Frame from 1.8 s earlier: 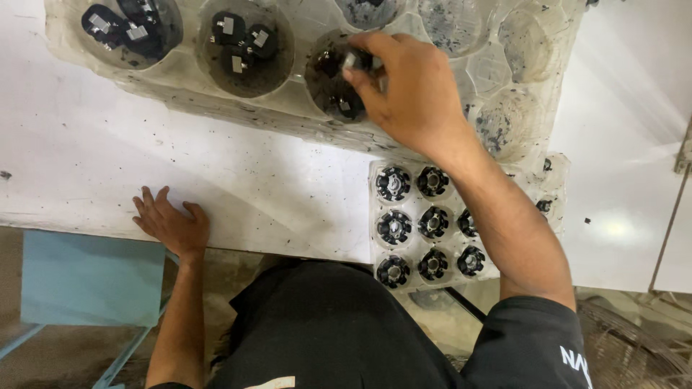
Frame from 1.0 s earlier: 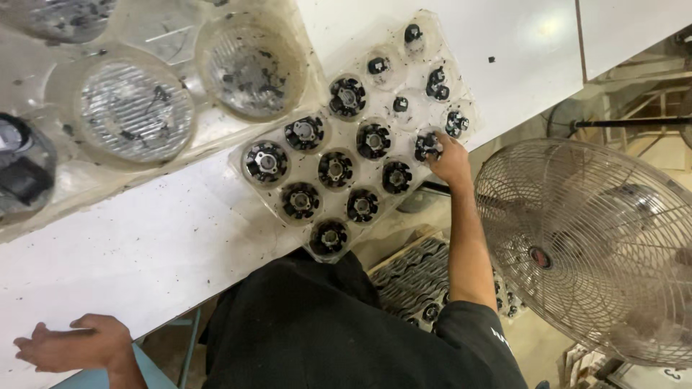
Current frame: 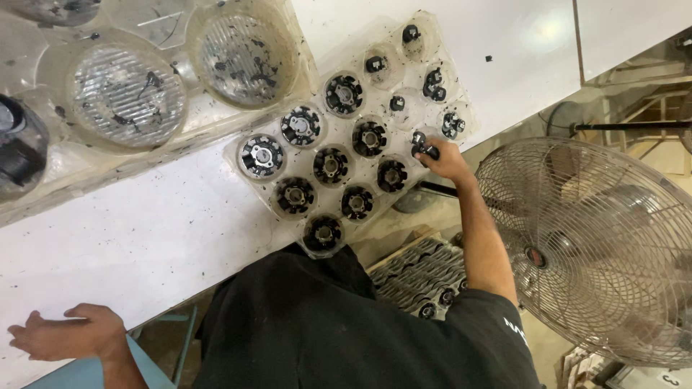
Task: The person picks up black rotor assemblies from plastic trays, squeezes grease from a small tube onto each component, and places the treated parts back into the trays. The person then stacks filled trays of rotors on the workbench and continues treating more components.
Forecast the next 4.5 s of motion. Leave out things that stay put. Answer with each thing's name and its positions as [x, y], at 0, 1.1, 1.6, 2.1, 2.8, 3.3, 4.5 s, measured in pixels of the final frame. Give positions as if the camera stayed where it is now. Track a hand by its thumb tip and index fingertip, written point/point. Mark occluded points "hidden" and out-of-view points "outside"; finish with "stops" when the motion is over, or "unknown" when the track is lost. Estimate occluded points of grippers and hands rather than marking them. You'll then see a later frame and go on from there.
bunch of small black parts: [425, 148] [102, 82] [112, 101] stops
bunch of small black parts: [453, 123] [453, 123] [453, 123] [455, 120] [453, 119] [498, 100] hidden
left hand: [64, 314]/[14, 309] [66, 304]/[22, 306] [68, 314]/[21, 308] [58, 314]/[41, 309] [59, 314]/[63, 312] [60, 314]/[16, 307] [70, 315]/[20, 317]
right hand: [410, 153]/[421, 142] [114, 104]/[75, 30] [453, 96]/[474, 82] [439, 124]/[455, 100] [451, 127]/[451, 104] [488, 102]/[502, 82] outside

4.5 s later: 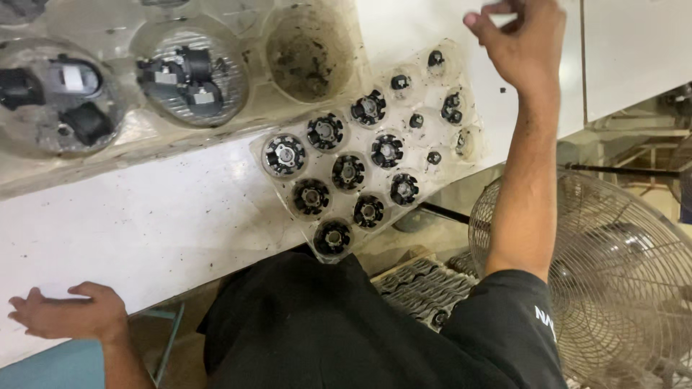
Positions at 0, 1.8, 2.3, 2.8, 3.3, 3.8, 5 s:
small black plastic parts: [434, 158] [434, 158] [434, 158] [434, 158] [436, 160] [419, 125] [399, 84]

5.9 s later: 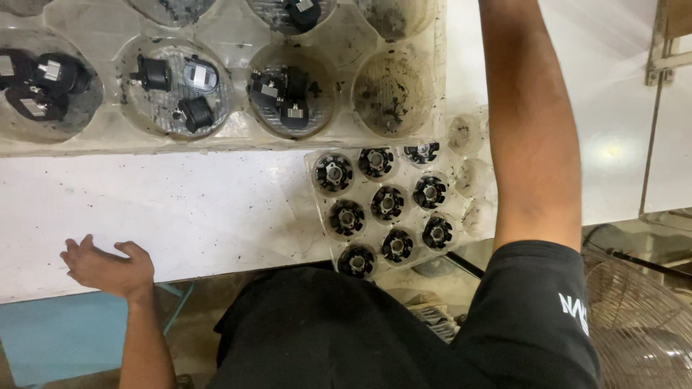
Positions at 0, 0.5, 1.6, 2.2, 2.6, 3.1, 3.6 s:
small black plastic part: [499, 119] [499, 119] [499, 119] [509, 114] [490, 9] outside outside
left hand: [117, 246]/[82, 234] [115, 251]/[81, 235] [109, 246]/[78, 232] [113, 250]/[77, 233] [115, 248]/[79, 230] [115, 233]/[78, 224] [120, 230]/[86, 222]

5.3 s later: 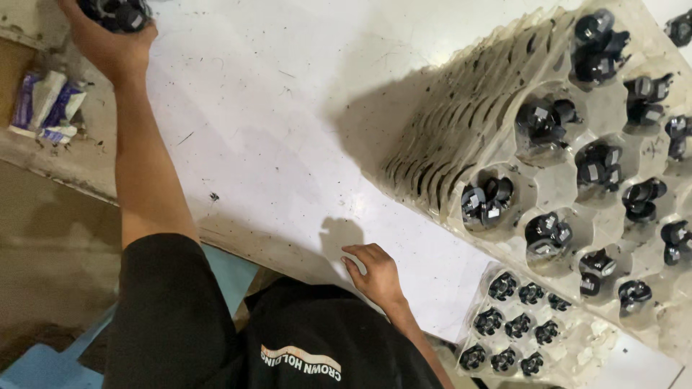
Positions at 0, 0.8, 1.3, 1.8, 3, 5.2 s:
stack of black rotors: hidden [371, 241] [390, 261] [488, 307] hidden [599, 342]
right hand: [345, 260]/[346, 250] [352, 270]/[390, 227] [392, 271]/[396, 243] [477, 317]/[509, 299] unknown

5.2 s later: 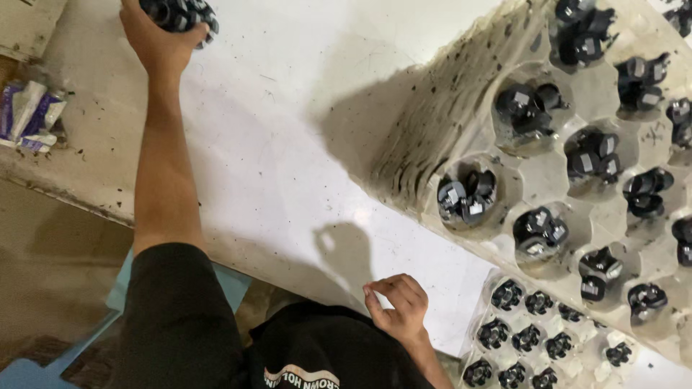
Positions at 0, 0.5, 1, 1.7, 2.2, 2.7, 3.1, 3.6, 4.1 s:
black rotor assembly: [173, 12] [296, 169] [385, 277] [475, 316] [581, 350] stops
black rotor assembly: [163, 11] [297, 175] [390, 285] [388, 273] [424, 293] [500, 357] [516, 341] [480, 356] [558, 381]
black rotor assembly: [154, 9] [284, 173] [375, 280] [371, 269] [407, 285] [469, 329] [501, 330] [452, 294] [448, 308]
black rotor assembly: [188, 16] [307, 169] [317, 222] stops
black rotor assembly: [203, 22] [305, 128] [300, 171] stops
left hand: [208, 14]/outside [317, 182]/[287, 155] [396, 292]/[382, 262] [392, 281]/[374, 247] [418, 304]/[414, 267] [476, 350]/[471, 312] [507, 347]/[497, 316] [462, 310]/[452, 278] [454, 327]/[451, 291]
right hand: [369, 286]/[373, 286] [386, 314]/[392, 312] [392, 316]/[427, 279] [460, 326]/[505, 313] [570, 341]/[615, 357] [489, 377]/[515, 351] [524, 337]/[527, 335] [452, 362]/[485, 336] outside/[560, 372]

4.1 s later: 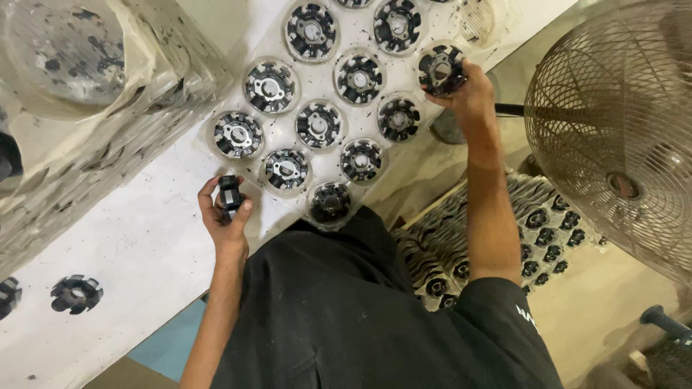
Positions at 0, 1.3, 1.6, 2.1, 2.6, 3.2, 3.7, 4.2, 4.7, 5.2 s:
black rotor assembly: [229, 197] [398, 109] [481, 36] [471, 10] stops
black rotor assembly: [77, 294] [77, 294] [77, 294] [77, 294] [77, 294] outside outside hidden hidden hidden
black rotor assembly: [8, 296] [8, 296] [8, 296] [8, 296] [8, 296] outside outside hidden hidden hidden
left hand: [252, 202]/[219, 179] [314, 190]/[275, 155] [255, 200]/[206, 182] [259, 210]/[242, 198] [115, 263]/[52, 290] [23, 269]/outside outside outside outside outside
right hand: [468, 57]/[438, 54] [414, 116]/[414, 92] [496, 20]/[502, 16] [376, 96]/[381, 79] [249, 221]/[234, 203] [134, 278]/[115, 262] [116, 284]/[100, 266] [116, 299]/[98, 283] [121, 307]/[101, 292] [122, 305]/[109, 298]

